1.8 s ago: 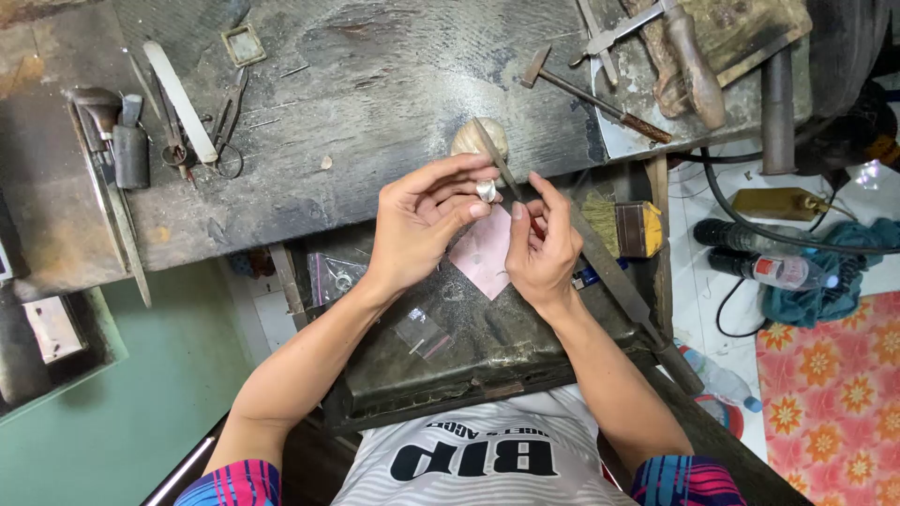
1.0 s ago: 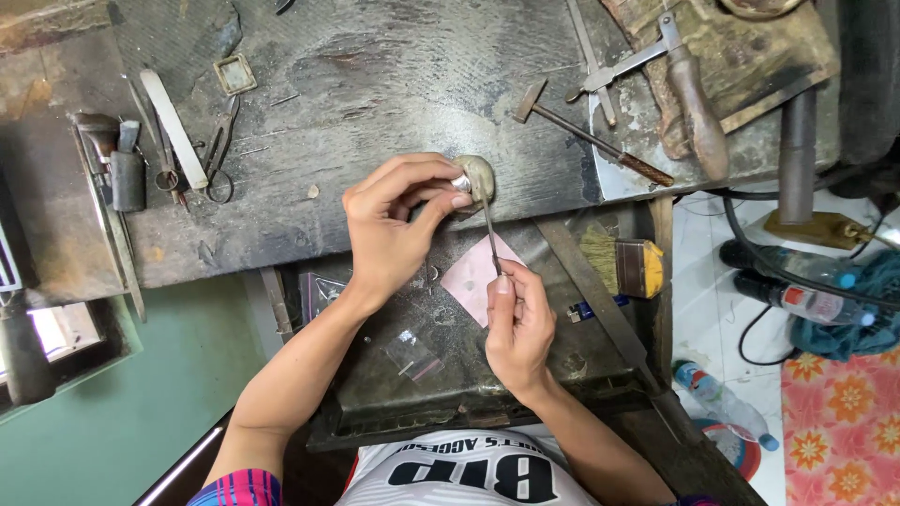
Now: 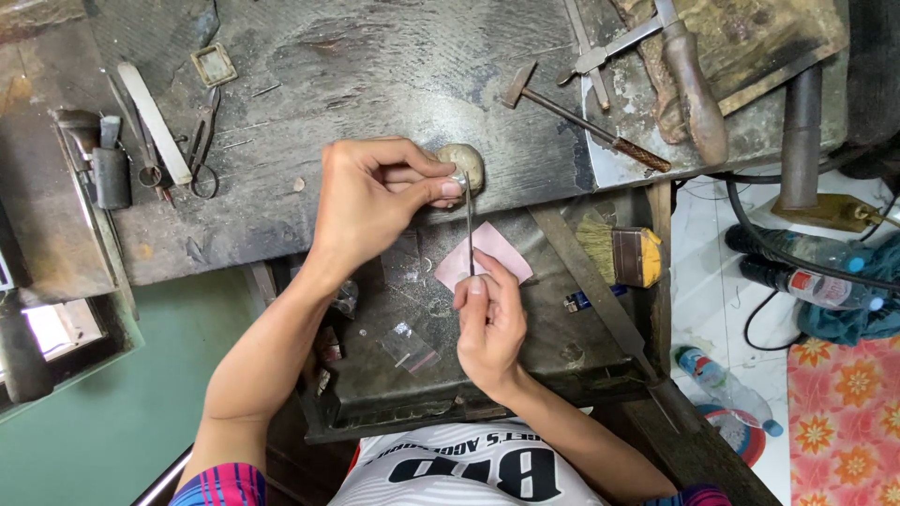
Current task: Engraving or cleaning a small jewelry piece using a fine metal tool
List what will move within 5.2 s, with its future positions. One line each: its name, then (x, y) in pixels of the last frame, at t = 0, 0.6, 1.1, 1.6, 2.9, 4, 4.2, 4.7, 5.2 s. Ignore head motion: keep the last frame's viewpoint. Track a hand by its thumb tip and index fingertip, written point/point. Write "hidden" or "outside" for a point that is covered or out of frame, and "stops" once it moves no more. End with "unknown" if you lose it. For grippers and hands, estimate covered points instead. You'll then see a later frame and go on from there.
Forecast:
small metal file with red handle: (470, 239) (466, 241) (466, 217) (463, 177) (460, 171) (469, 231) (455, 173) (458, 177) (462, 218)
left hand: (458, 187)/(449, 171) (459, 183)/(449, 172) (458, 178)/(447, 177) (458, 175)/(442, 176) (459, 175)/(438, 176) (456, 179)/(434, 169) (456, 174)/(430, 177) (458, 178)/(436, 168) (455, 178)/(436, 165)
right hand: (476, 287)/(478, 255) (465, 285)/(466, 258) (461, 267)/(451, 266) (473, 242)/(460, 225) (475, 231)/(462, 218) (475, 266)/(468, 256) (479, 225)/(462, 208) (462, 230)/(459, 214) (451, 257)/(449, 242)

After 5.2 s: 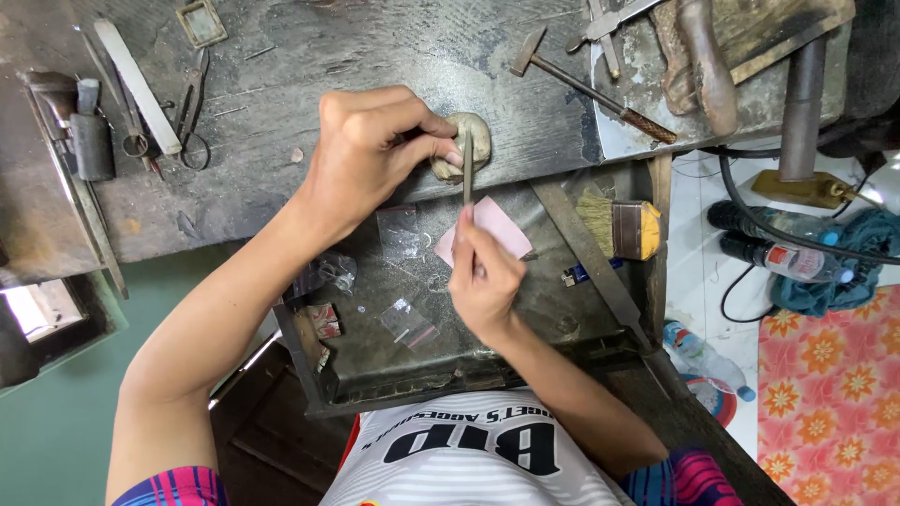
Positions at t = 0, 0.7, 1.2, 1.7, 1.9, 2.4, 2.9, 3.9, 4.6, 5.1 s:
small metal file with red handle: (467, 190) (472, 139) (463, 181) (456, 196) (468, 124) (469, 150) (464, 206) (465, 120) (466, 185) (467, 140)
left hand: (466, 146)/(446, 133) (470, 144)/(444, 141) (463, 150)/(443, 133) (460, 154)/(441, 131) (460, 150)/(442, 130) (464, 150)/(446, 129) (471, 145)/(443, 139) (468, 129)/(425, 133) (466, 119)/(422, 132) (462, 117)/(425, 139)
right hand: (456, 230)/(454, 215) (457, 202)/(456, 174) (442, 235)/(435, 209) (441, 241)/(435, 222) (463, 196)/(455, 171) (463, 222)/(452, 199) (454, 258)/(456, 233) (467, 199)/(465, 165) (455, 243)/(458, 217) (463, 214)/(464, 183)

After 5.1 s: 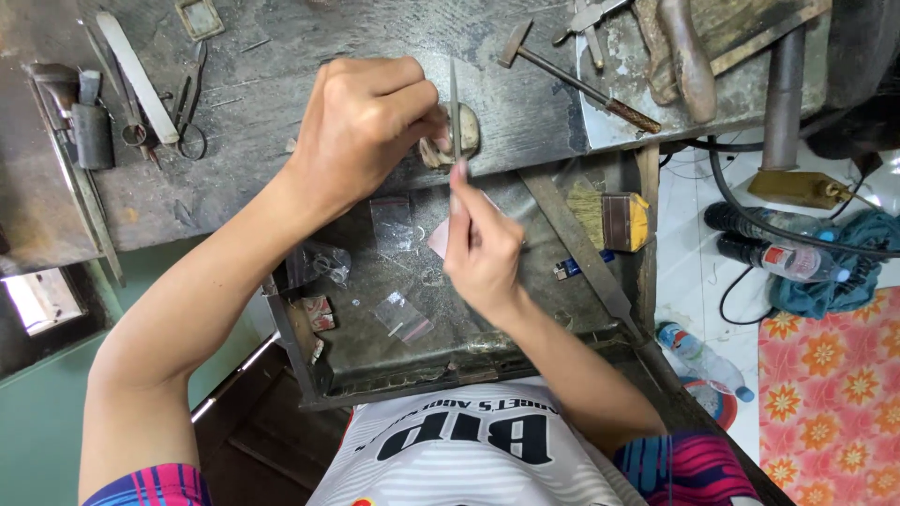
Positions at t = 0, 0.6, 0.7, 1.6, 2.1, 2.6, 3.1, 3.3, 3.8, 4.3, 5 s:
silver ring: (447, 135) (448, 135) (449, 134) (472, 189) (472, 207) (476, 208) (471, 200) (474, 197) (461, 189) (450, 139) (444, 136)
small metal file with red handle: (456, 129) (456, 136) (458, 192) (486, 151) (504, 144) (524, 155) (535, 153) (532, 155) (524, 127) (482, 181) (446, 122)
left hand: (449, 105)/(413, 125) (446, 105)/(407, 120) (447, 103)/(405, 122) (466, 190)/(464, 187) (471, 210)/(468, 207) (474, 211)/(467, 205) (465, 199)/(466, 187) (464, 197)/(476, 180) (462, 199)/(462, 170) (447, 149)/(442, 117) (461, 126)/(423, 123)
right hand: (452, 202)/(453, 170) (452, 208)/(452, 181) (450, 243)/(455, 218) (482, 198)/(471, 190) (487, 196)/(485, 205) (491, 201)/(494, 215) (479, 206)/(484, 194) (479, 203)/(484, 193) (528, 183)/(494, 171) (501, 233)/(495, 196) (460, 192)/(455, 163)

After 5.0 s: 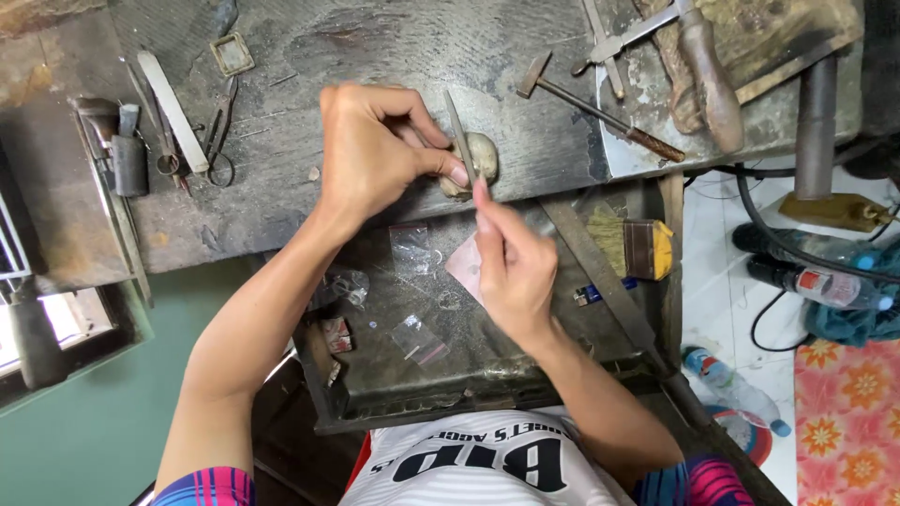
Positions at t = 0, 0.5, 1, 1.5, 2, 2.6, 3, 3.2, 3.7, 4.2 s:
small metal file with red handle: (465, 152) (480, 178) (482, 198) (482, 206) (470, 166) (485, 192) (469, 186) (485, 212) stops
left hand: (480, 157)/(442, 155) (483, 160)/(439, 152) (484, 163)/(438, 149) (488, 161)/(439, 150) (482, 167)/(436, 156) (490, 170)/(432, 152) (473, 157)/(425, 149) (487, 171)/(427, 153) (468, 185)/(461, 156) (475, 178)/(465, 155)
right hand: (479, 220)/(473, 192) (482, 228)/(474, 207) (479, 252)/(470, 241) (475, 257)/(471, 240) (482, 228)/(478, 203) (484, 245)/(480, 225) (478, 242)/(474, 222) (487, 266)/(483, 240) (489, 249)/(477, 227) (484, 258)/(470, 241)

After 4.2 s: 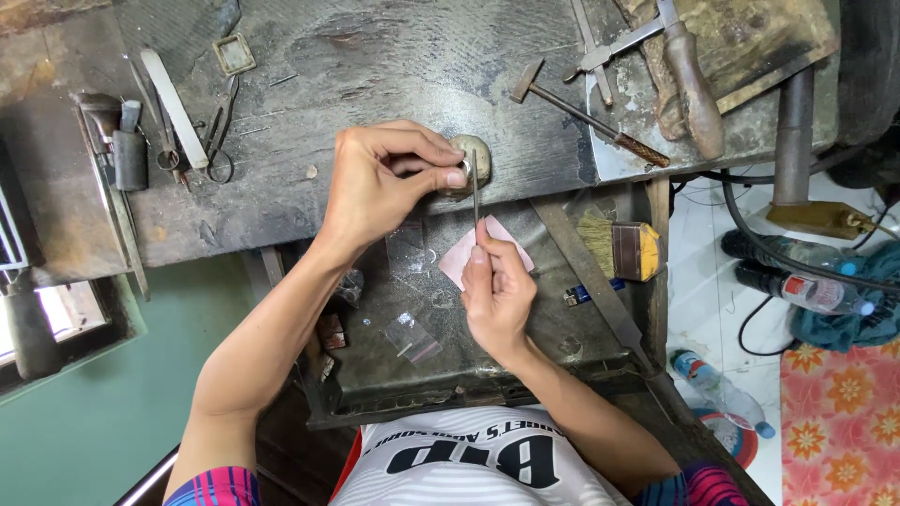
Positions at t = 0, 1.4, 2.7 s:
silver ring: (465, 169) (462, 168) (457, 188)
small metal file with red handle: (475, 207) (476, 202) (482, 226)
left hand: (470, 178)/(460, 157) (471, 178)/(457, 152) (462, 186)/(448, 179)

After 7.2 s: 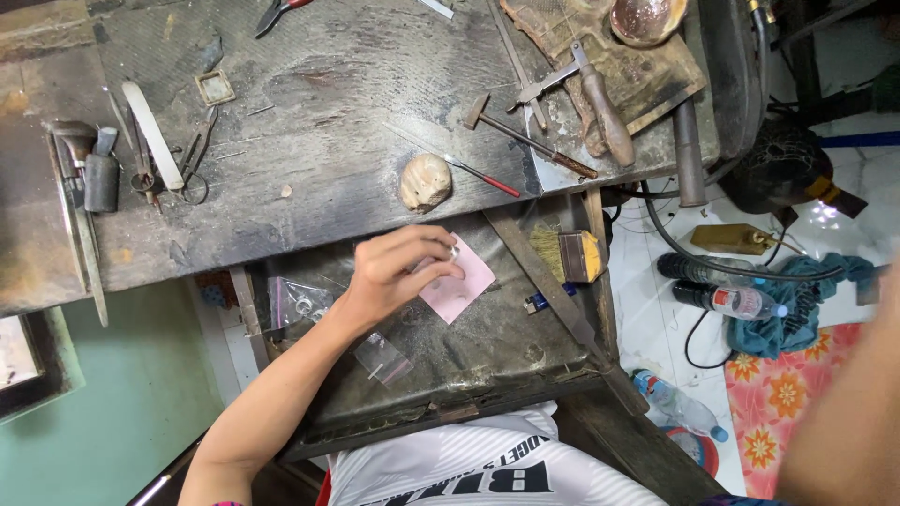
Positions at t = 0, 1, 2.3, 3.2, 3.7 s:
silver ring: (454, 252) (434, 183) (429, 177) stops
small metal file with red handle: (453, 160) (479, 225) (442, 210) (442, 211) (442, 196)
left hand: (460, 268)/(450, 259) (443, 199)/(434, 166) (435, 184)/(420, 163) (442, 176)/(416, 171) (443, 176)/(415, 170)

